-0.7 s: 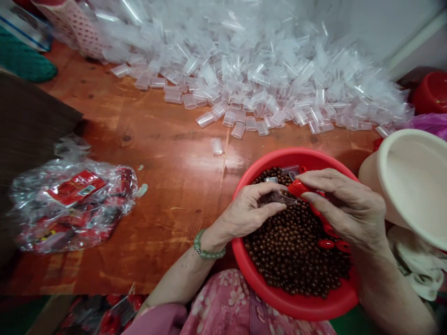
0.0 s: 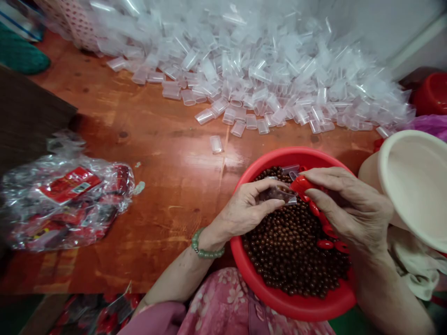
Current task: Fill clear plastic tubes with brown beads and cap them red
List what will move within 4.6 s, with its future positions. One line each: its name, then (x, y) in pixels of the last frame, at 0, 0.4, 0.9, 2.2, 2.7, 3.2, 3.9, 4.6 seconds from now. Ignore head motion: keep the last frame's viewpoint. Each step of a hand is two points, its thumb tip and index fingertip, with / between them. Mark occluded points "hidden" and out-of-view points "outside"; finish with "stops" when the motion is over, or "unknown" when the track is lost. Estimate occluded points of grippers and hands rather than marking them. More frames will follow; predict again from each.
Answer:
clear plastic tube: (281, 195) (277, 199) (274, 196) (263, 226) (222, 274) hidden hidden hidden
red plastic cap: (302, 186) (286, 184) (281, 176) (263, 210) (223, 263) hidden hidden hidden
clear plastic tube: hidden hidden hidden hidden (304, 208) (286, 200) (282, 206) (276, 216)
left hand: (289, 203)/(296, 192) (291, 208)/(295, 201) (287, 197)/(291, 195) (263, 195)/(269, 202) (219, 247)/(236, 226) unknown
right hand: (306, 193)/(304, 178) (291, 190)/(287, 182) (267, 216)/(281, 169) (260, 230)/(260, 200) (263, 251)/(243, 231) (294, 202)/(289, 200) (270, 216)/(268, 221) (268, 225)/(262, 223)

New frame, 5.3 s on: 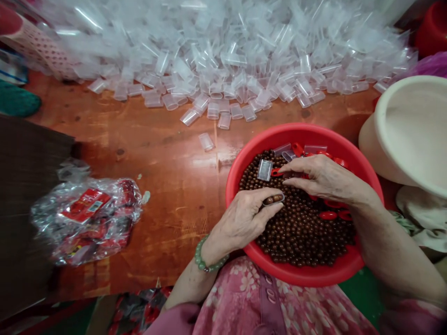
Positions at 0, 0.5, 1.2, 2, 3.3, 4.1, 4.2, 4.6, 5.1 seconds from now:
clear plastic tube: (272, 200) (264, 198) (266, 205) (257, 214) (252, 188) (251, 190) (252, 190) (254, 194) (257, 198)
red plastic cap: hidden hidden hidden (302, 152) (292, 174) (272, 177) (273, 179) (286, 181) (301, 171)
left hand: (282, 204)/(288, 196) (285, 207)/(286, 201) (286, 206)/(274, 205) (306, 224)/(268, 217) (278, 185)/(275, 188) (278, 188)/(275, 201) (278, 188)/(275, 202) (288, 212)/(278, 201) (247, 163)/(288, 182)
right hand: (286, 179)/(276, 174) (290, 169)/(281, 165) (287, 173)/(286, 170) (295, 166)/(296, 140) (287, 184)/(281, 162) (265, 208)/(259, 167) (266, 199)/(258, 169) (280, 190)/(271, 179) (292, 171)/(288, 160)

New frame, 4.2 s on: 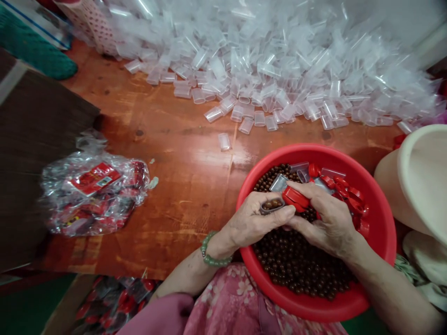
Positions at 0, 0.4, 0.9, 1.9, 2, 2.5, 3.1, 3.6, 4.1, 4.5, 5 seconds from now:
clear plastic tube: (272, 205) (275, 209) (277, 213) (276, 215) (276, 215) (276, 205) (281, 200) (284, 199) (286, 194) (281, 197) (277, 195)
red plastic cap: (295, 198) (307, 203) (324, 196) hidden hidden (321, 190) (314, 176) (311, 171) (296, 179) (288, 184) (282, 188)
left hand: (301, 210)/(292, 221) (312, 239)/(296, 222) (275, 177)/(309, 204) (274, 172)/(299, 212) (274, 171)/(296, 212) (273, 165)/(301, 207) (285, 191)/(299, 188) (287, 192)/(299, 185) (294, 198)/(300, 185) (291, 200)/(299, 190) (282, 200)/(289, 193)
right hand: (282, 217)/(282, 185) (299, 210)/(292, 197) (314, 194)/(312, 182) (296, 205)/(281, 208) (297, 204)/(287, 208) (303, 200)/(299, 182) (300, 179)/(298, 167) (304, 178)/(298, 165) (293, 185)/(284, 170) (286, 189)/(276, 174) (287, 194)/(271, 177)

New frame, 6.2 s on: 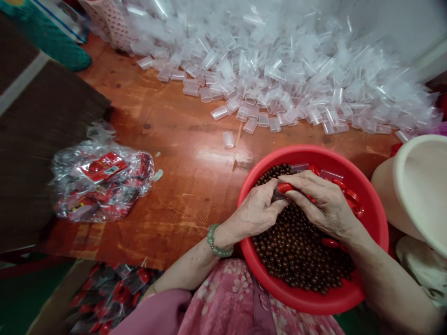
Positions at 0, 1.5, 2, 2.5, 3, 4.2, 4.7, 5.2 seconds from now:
clear plastic tube: (279, 195) (282, 201) (280, 197) (278, 193) (276, 191) (266, 196) (202, 253) hidden
red plastic cap: (285, 188) (289, 196) (284, 199) (279, 179) (278, 180) (270, 182) (206, 243) hidden
clear plastic tube: (285, 183) (285, 183) (285, 183) (285, 183) (285, 183) (285, 183) (285, 183) (276, 190)
left hand: (288, 200)/(293, 193) (287, 207)/(290, 202) (283, 207)/(283, 207) (296, 193)/(295, 189) (295, 192)/(299, 185) (268, 171)/(285, 177) (207, 229)/(220, 249) (164, 300)/(178, 288)
right hand: (289, 192)/(274, 181) (293, 199)/(280, 199) (294, 202)/(278, 198) (272, 209)/(277, 168) (271, 200)/(275, 170) (264, 202)/(263, 172) (303, 182)/(293, 177) (283, 193)/(281, 184)

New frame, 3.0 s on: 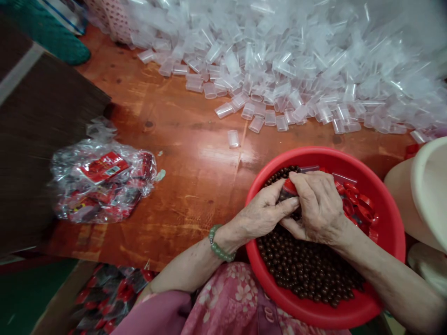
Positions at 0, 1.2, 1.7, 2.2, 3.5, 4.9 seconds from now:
clear plastic tube: (288, 198) (277, 203) (209, 267) hidden hidden hidden
red plastic cap: (291, 186) (280, 188) (213, 256) hidden hidden hidden
clear plastic tube: (294, 187) (294, 187) (294, 187) (284, 193) (292, 189) (292, 221)
left hand: (312, 201)/(314, 192) (278, 175)/(296, 182) (215, 241)/(227, 261) (168, 309)/(182, 296) (272, 201)/(281, 190) (290, 231)/(300, 191)
right hand: (281, 206)/(287, 175) (274, 208)/(276, 179) (314, 186)/(303, 181) (291, 196)/(289, 187) (292, 193)/(285, 190) (295, 231)/(286, 221)

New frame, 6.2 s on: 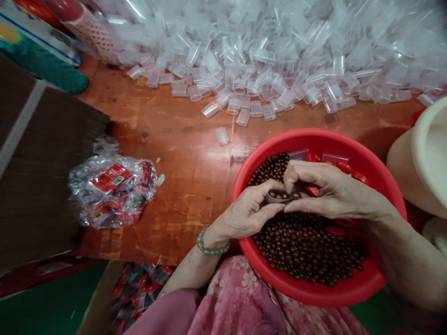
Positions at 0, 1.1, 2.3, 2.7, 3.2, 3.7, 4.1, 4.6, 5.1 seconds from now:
clear plastic tube: (279, 196) (272, 192) (263, 187) (261, 189) (263, 191) (260, 189) (258, 194) (267, 196) (261, 194)
red plastic cap: hidden hidden (311, 183) (296, 199) (280, 185) (280, 179) (254, 182) (260, 188) (264, 182)
left hand: (283, 206)/(289, 201) (283, 199)/(292, 187) (278, 191)/(277, 188) (280, 195)/(277, 191) (280, 200)/(278, 198) (281, 199)/(276, 196) (283, 208)/(277, 206) (283, 206)/(283, 205) (285, 207)/(278, 207)
right hand: (284, 207)/(293, 200) (318, 191)/(320, 194) (308, 189)/(306, 183) (297, 209)/(286, 184) (283, 190)/(280, 178) (284, 185)/(281, 169) (263, 188)/(242, 174) (272, 194)/(244, 180) (259, 207)/(253, 165)

